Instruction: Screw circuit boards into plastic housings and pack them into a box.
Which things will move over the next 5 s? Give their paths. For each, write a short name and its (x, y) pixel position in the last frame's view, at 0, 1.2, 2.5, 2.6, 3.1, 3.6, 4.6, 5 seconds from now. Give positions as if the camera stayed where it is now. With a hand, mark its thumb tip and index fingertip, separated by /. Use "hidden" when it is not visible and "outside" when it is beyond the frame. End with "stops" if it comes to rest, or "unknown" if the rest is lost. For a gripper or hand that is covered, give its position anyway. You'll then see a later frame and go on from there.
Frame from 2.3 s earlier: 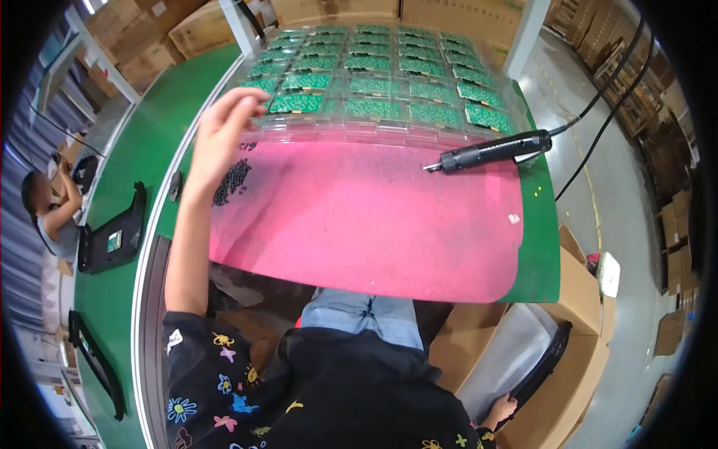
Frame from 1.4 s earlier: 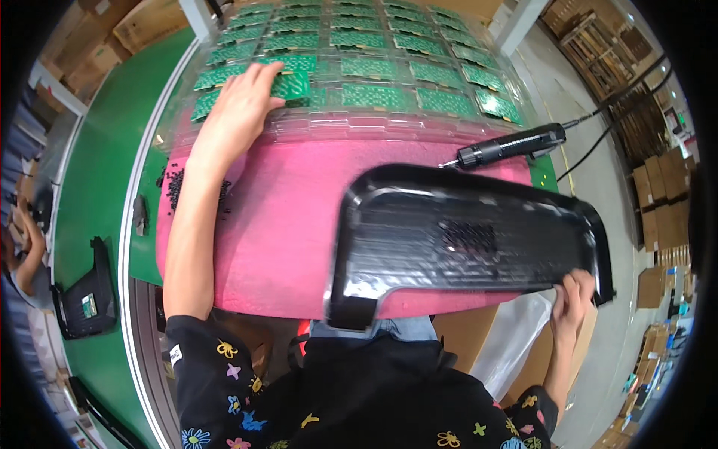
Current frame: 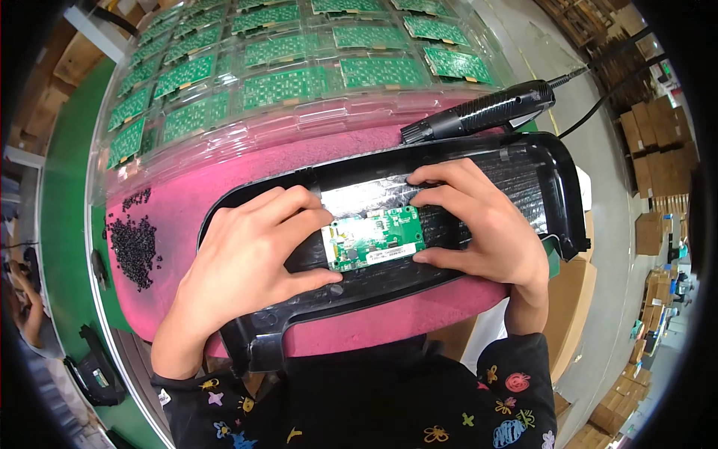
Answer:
green circuit board: (374, 238) (371, 234) (366, 236) (365, 241) (353, 251) stops
black electric screwdriver: (480, 112) (480, 112) (453, 60) (494, 96) (480, 204) (521, 254) (483, 288) (488, 301)
left hand: (326, 275)/(326, 218) (322, 272)/(322, 222) (336, 263)/(320, 210) (338, 252)/(320, 200) (328, 243)/(321, 224) (336, 251)/(329, 236) (337, 268)/(325, 250) (339, 285)/(327, 268)
right hand: (428, 251)/(426, 201) (426, 252)/(417, 192) (492, 10)/outside (569, 42)/(513, 14) (589, 182)/(540, 139) (633, 288)/(621, 216) (566, 389)/(593, 293) (546, 406)/(587, 329)

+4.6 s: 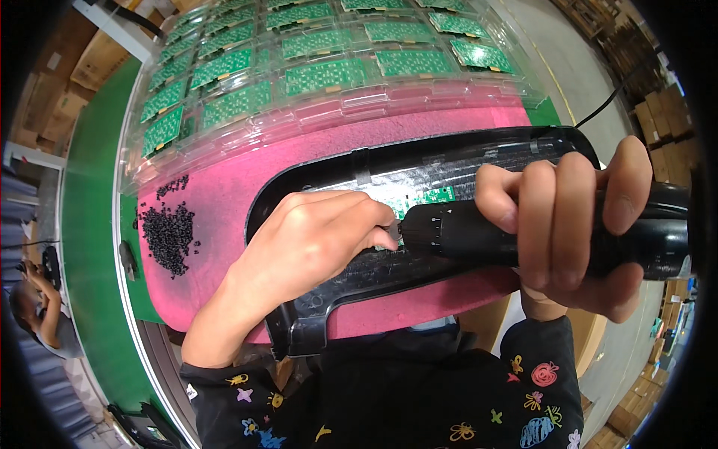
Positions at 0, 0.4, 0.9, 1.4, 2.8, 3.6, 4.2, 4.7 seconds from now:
black electric screwdriver: (544, 230) (550, 241) (556, 219) (572, 145) (544, 207) (514, 169) (454, 97) (544, 170)
left hand: (390, 244)/(380, 224) (394, 260)/(382, 243) (393, 242)/(381, 224) (360, 204)/(373, 189) (387, 228)/(405, 193) (350, 175)/(356, 147) (353, 201)/(355, 174) (380, 220)/(384, 187)
right hand: (632, 303)/(634, 214) (618, 326)/(637, 240) (636, 266)/(624, 186) (564, 137)/(543, 99) (637, 247)/(628, 168) (469, 186)/(482, 110) (361, 142)/(365, 105) (646, 155)/(584, 109)

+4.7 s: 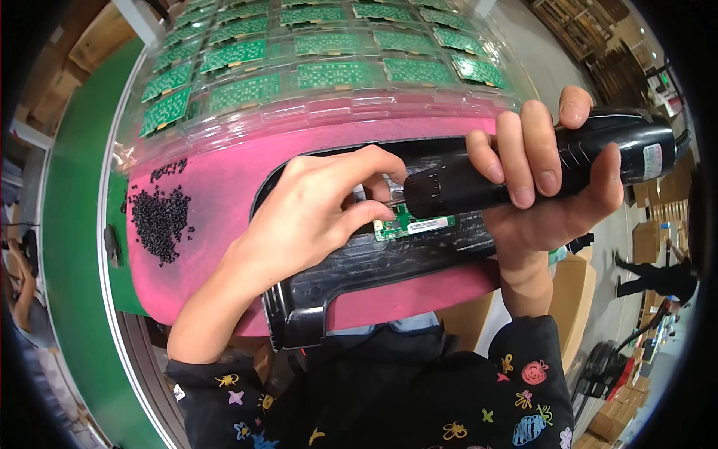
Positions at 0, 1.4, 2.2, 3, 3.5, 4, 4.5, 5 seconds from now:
black plastic housing: (421, 222) (421, 222) (421, 222) (421, 222) (421, 222) (429, 217) (424, 221) (448, 162)
green circuit board: (413, 221) (413, 221) (413, 221) (413, 221) (413, 221) (428, 213) (414, 217) (326, 259)
black electric screwdriver: (538, 166) (514, 181) (564, 208) (585, 171) (577, 161) (529, 110) (505, 120) (505, 120)
white foam wrapping sheet: (552, 293) (552, 293) (552, 293) (552, 293) (552, 293) (552, 293) (552, 293) (513, 303)
left hand: (384, 212)/(391, 179) (376, 192)/(376, 182) (393, 226)/(388, 212) (371, 212)/(381, 195) (370, 208)/(380, 194) (343, 159)/(347, 135) (334, 175)/(326, 155) (160, 266)/(153, 246)
right hand: (623, 149)/(575, 114) (425, 263)/(414, 185) (651, 247)/(602, 161) (654, 187)/(586, 128) (650, 188)/(566, 133) (575, 73)/(560, 76) (581, 150)/(637, 153) (528, 282)/(547, 285)

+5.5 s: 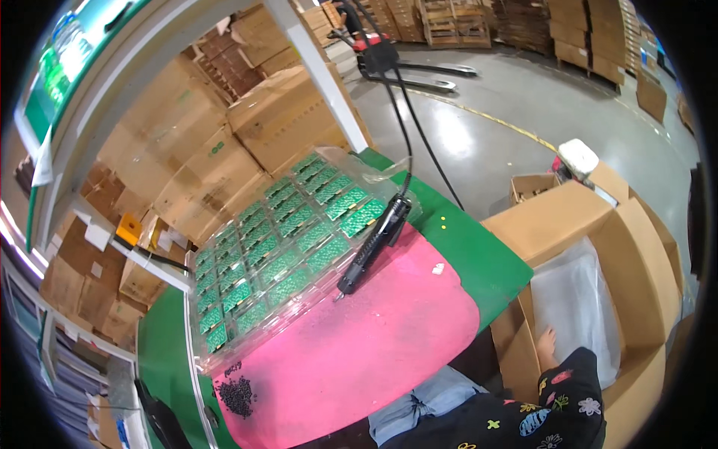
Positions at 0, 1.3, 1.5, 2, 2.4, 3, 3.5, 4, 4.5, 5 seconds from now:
black plastic housing: (164, 420) hidden hidden hidden hidden hidden hidden hidden hidden outside
white foam wrapping sheet: (574, 309) (575, 319) (577, 323) (575, 321) (585, 328) hidden outside outside hidden hidden
black plastic housing: hidden hidden hidden hidden hidden (571, 337) (571, 337) (571, 337) (568, 335) (562, 292)
left hand: outside (198, 402)/(198, 392) (242, 403)/(248, 399) (384, 442)/(394, 443) (441, 392)/(448, 393) (458, 368)/(463, 370) (443, 356)/(445, 359) (441, 364)/(444, 368) (441, 375)/(447, 379) (308, 441)/(307, 430)
right hand: (534, 339)/(556, 323) (578, 339)/(593, 332) (584, 348)/(593, 343) (605, 335)/(596, 338) (630, 333)/(623, 324) unknown

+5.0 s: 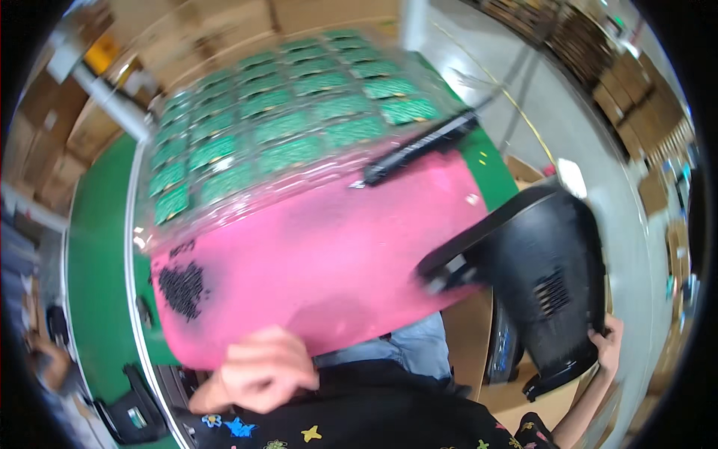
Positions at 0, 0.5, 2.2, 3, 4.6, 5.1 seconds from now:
black plastic housing: (533, 281) (384, 243) (366, 244) stops
green circuit board: (407, 110) (407, 110) (361, 231) (362, 245) hidden (359, 245)
left hand: (315, 378)/(323, 365) (303, 220)/(295, 215) (326, 263)/(322, 215) (330, 277)/(328, 236) unknown
right hand: (590, 338)/(590, 319) (435, 131)/(426, 121) (399, 244)/(390, 193) (401, 253)/(390, 214) (406, 270)/(393, 234) (415, 374)/(384, 393)

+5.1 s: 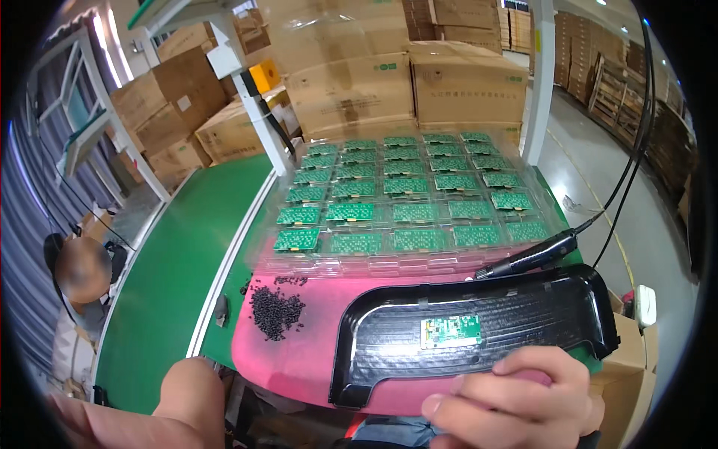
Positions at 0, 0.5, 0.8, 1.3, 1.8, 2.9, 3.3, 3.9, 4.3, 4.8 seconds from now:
black electric screwdriver: (527, 257) (527, 257) (527, 257) (520, 242) (506, 258) (512, 311) (508, 314) (503, 316) (536, 288) (533, 278)
right hand: (454, 447)/(429, 448) outside (593, 273)/(597, 240) (554, 221)/(559, 198) (540, 219)/(523, 209) (539, 335)/(538, 284) (529, 334)/(534, 291) (519, 336)/(521, 290) (547, 280)/(535, 261) (515, 274)/(515, 254)

